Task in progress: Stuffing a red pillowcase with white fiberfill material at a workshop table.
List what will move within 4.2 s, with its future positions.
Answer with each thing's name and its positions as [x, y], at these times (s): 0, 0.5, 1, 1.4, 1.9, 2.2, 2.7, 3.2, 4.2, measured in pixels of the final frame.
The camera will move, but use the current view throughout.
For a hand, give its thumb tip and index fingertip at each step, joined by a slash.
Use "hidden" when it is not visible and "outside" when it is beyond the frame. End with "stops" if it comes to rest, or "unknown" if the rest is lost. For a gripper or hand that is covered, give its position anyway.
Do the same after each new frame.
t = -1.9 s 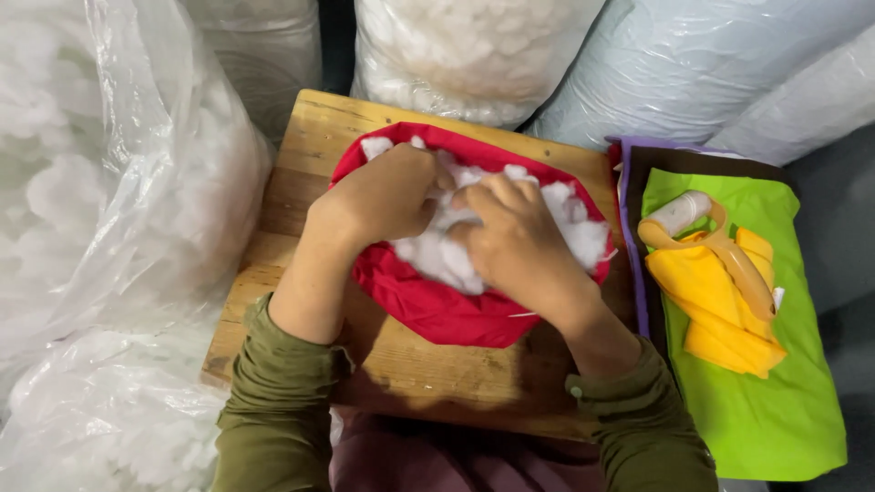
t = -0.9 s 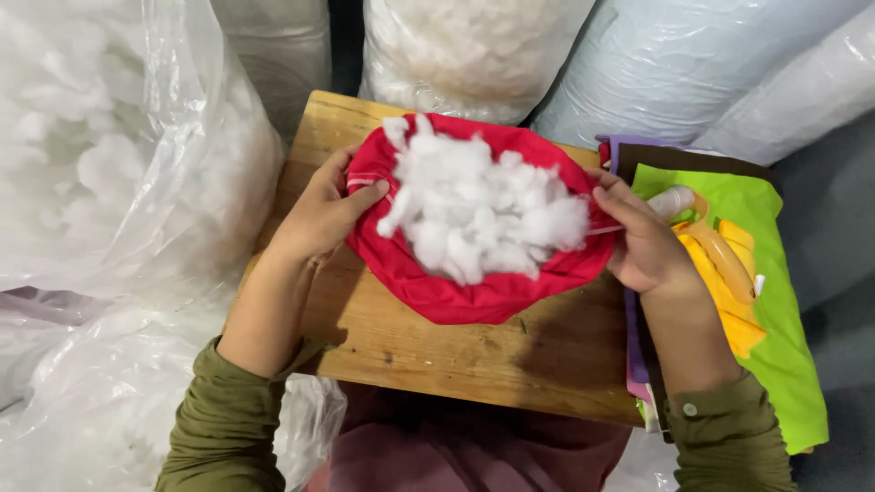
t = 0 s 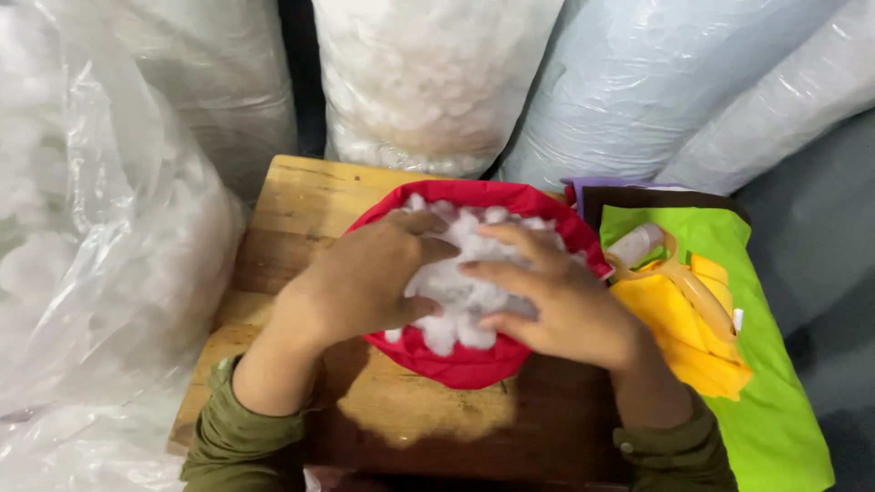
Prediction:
red pillowcase: [472, 284] [459, 264] [449, 264] [465, 257] [459, 271] [458, 269] [450, 265] [442, 258] [461, 204]
white fiberfill stuffing: [465, 273] [472, 245] [442, 240] [473, 246] [463, 248] [457, 257] [458, 248] [446, 241] [463, 188]
left hand: [433, 311]/[459, 254] [407, 255]/[412, 228] [487, 285]/[509, 254] [421, 250]/[442, 241] [419, 255]/[419, 245] [410, 254]/[413, 234] [414, 237]/[418, 219] [354, 218]/[300, 195] [320, 133]/[323, 77]
right hand: [481, 322]/[464, 271] [543, 242]/[527, 224] [541, 247]/[556, 226] [580, 228]/[575, 194] [464, 304]/[464, 290] [490, 280]/[469, 267] [488, 308]/[481, 283] [569, 220]/[566, 184] [610, 198]/[610, 185]

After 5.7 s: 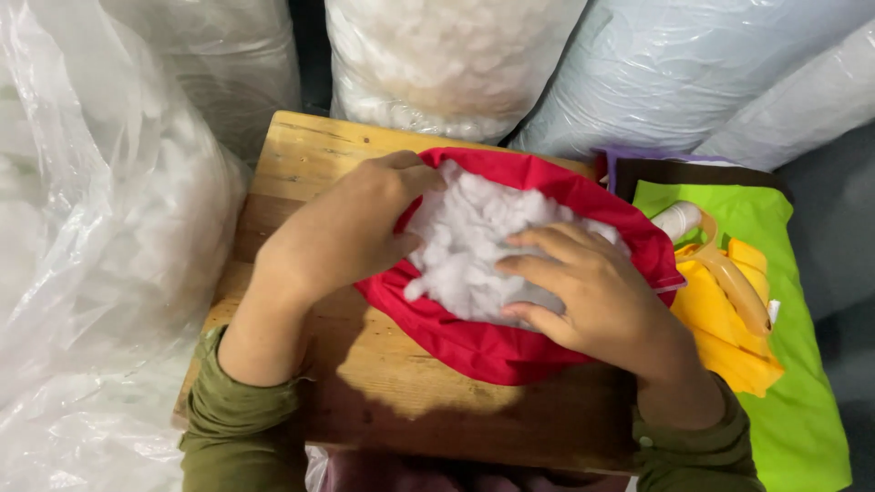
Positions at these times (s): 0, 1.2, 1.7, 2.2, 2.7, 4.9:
red pillowcase: [517, 271] [494, 255] [508, 260] [485, 264] [481, 259] [465, 288]
white fiberfill stuffing: [492, 243] [537, 243] [512, 247] [469, 244] [499, 250] [480, 307]
left hand: [411, 235]/[445, 190] [544, 260]/[557, 198] [444, 194]/[447, 136] [397, 194]/[426, 136] [464, 255]/[468, 213] outside
right hand: [505, 313]/[499, 273] [662, 215]/[650, 212] [643, 215]/[642, 198] [500, 297]/[480, 265] [585, 225]/[568, 161] unknown

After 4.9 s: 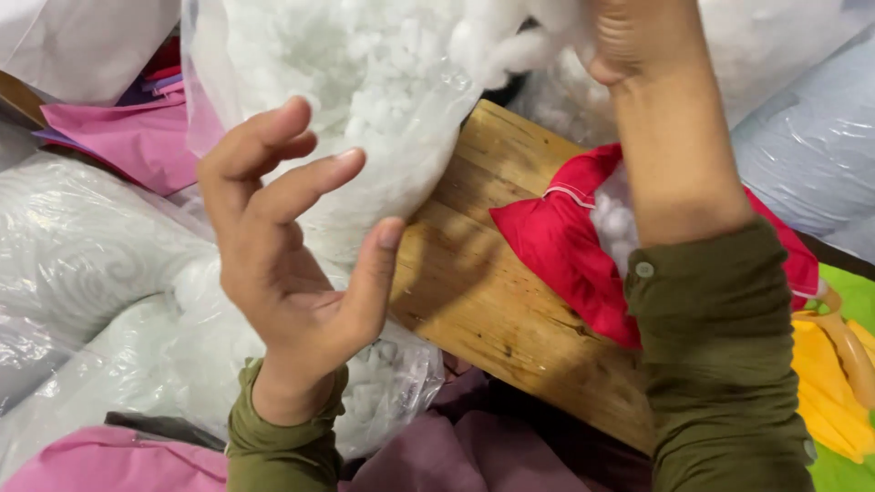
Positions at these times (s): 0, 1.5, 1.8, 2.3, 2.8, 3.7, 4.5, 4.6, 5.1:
white fiberfill stuffing: [615, 219] [615, 219] [615, 219] [615, 219] [615, 219] [730, 260] [666, 246] [649, 239] [721, 258]
handful of white fiberfill: hidden [736, 229] [732, 219] [709, 189] [692, 222] [681, 173] [652, 112] [643, 101] [752, 165]
left hand: [391, 209]/[349, 157] [680, 257]/[719, 191] [641, 235]/[641, 221] [678, 240]/[678, 228] [670, 232]/[673, 219] [680, 197]/[688, 185] [670, 144]/[682, 133] [673, 140]/[688, 129] [764, 159]/[781, 147]

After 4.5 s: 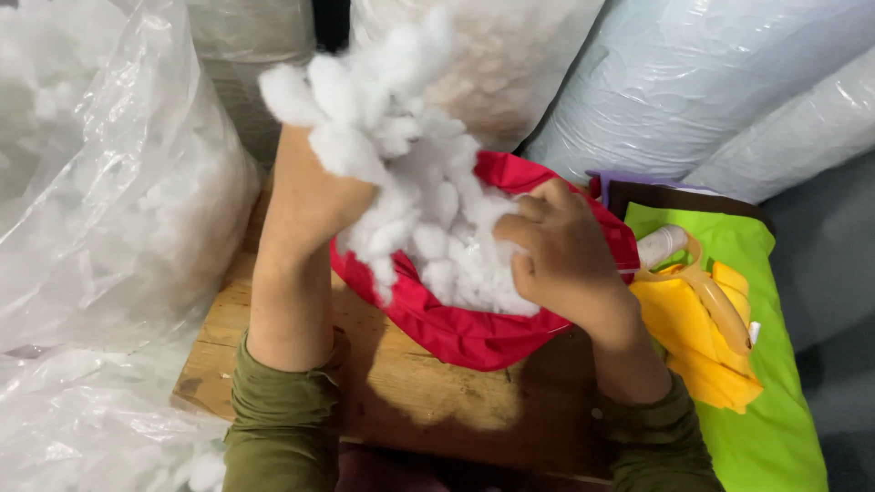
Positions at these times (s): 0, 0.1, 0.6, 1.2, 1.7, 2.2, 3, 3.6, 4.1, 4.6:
white fiberfill stuffing: [465, 253] [462, 242] [500, 263] [494, 257] [487, 262] [502, 266] [502, 247] [516, 250] [494, 261] [489, 253]
handful of white fiberfill: [366, 109] [342, 99] [492, 149] [376, 110] [496, 200] [483, 193] hidden hidden hidden hidden
left hand: [399, 144]/[419, 124] [398, 139]/[420, 119] [496, 141]/[518, 120] [456, 132]/[472, 121] [443, 218]/[448, 195] [482, 203]/[474, 177] [475, 226]/[511, 202] [511, 148]/[502, 124] [476, 137]/[477, 127] [458, 217]/[495, 175]
right hand: [520, 251]/[498, 241] [485, 255]/[469, 244] [540, 255]/[555, 191] [542, 216]/[540, 194] [539, 226]/[535, 208] [560, 246]/[569, 208] [555, 265]/[539, 206] [552, 258]/[549, 230] [518, 251]/[504, 249] [522, 279]/[508, 252]

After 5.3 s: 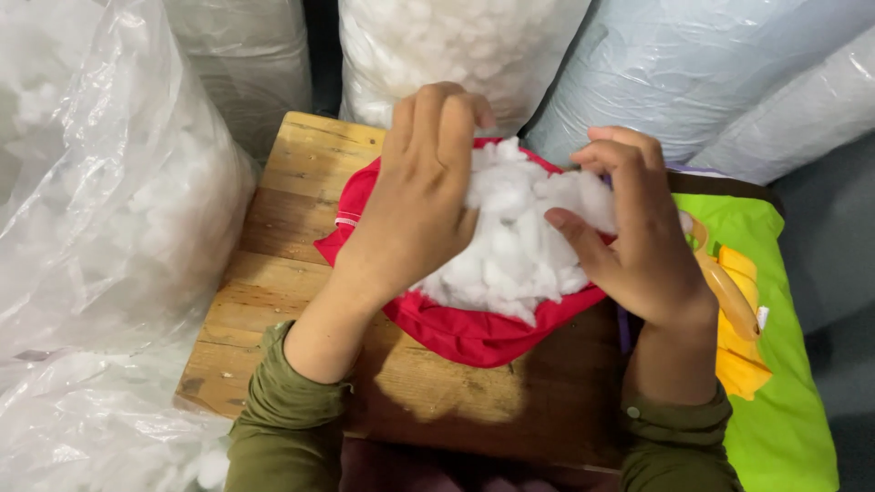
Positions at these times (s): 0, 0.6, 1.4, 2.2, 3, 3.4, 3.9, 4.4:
red pillowcase: [468, 280] [468, 280] [470, 262] [484, 299] [525, 222] [506, 202] [494, 224] [479, 224]
white fiberfill stuffing: [506, 232] [500, 242] [484, 238] [491, 247] [538, 170] [510, 165] [513, 178] [491, 201]
left hand: [447, 202]/[482, 137] [487, 258]/[503, 206] [452, 258]/[469, 181] [392, 214]/[388, 135] [360, 57]/[366, 50] [363, 72]/[370, 70] [399, 91]/[409, 83] [402, 146]/[415, 120]
right hand: [554, 211]/[581, 164] [545, 252]/[521, 222] [518, 265]/[501, 196] [694, 204]/[680, 196] [744, 145]/[703, 123] [705, 154]/[684, 120] [505, 258]/[511, 261] [591, 211]/[583, 193]

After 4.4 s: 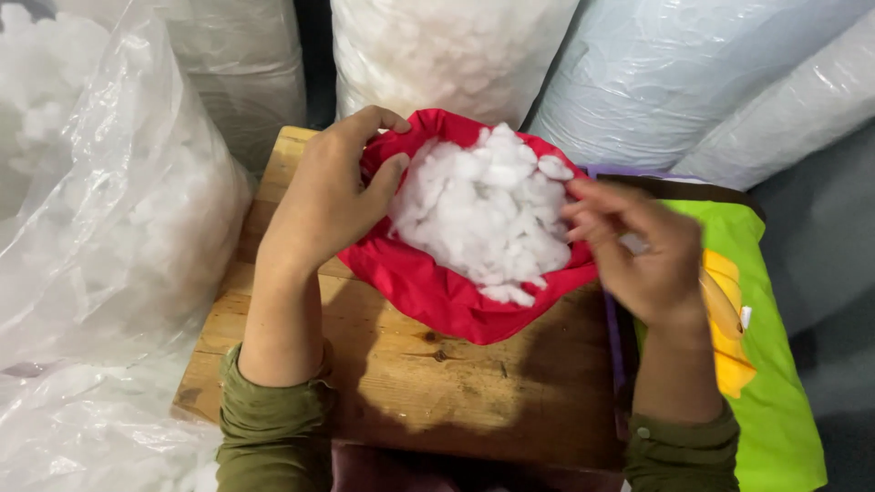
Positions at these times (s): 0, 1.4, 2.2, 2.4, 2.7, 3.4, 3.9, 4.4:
red pillowcase: [468, 232] [511, 201] [505, 224] [505, 219] [498, 235] [485, 244] [485, 246] [493, 255]
white fiberfill stuffing: [481, 212] [513, 157] [500, 207] [504, 190] [497, 219] [490, 207] [498, 226] [512, 247]
left hand: [395, 161]/[407, 136] [323, 111]/[338, 50] [366, 124]/[384, 102] [343, 115]/[349, 84] [398, 146]/[386, 133] [473, 248]/[474, 235] [467, 298]/[476, 238] [470, 296]/[496, 219]
right hand: [577, 219]/[568, 202] [745, 177]/[775, 150] [662, 199]/[663, 181] [675, 186]/[686, 168] [648, 176]/[640, 198] [511, 255]/[511, 255] [513, 286]/[519, 276] [544, 270]/[553, 225]

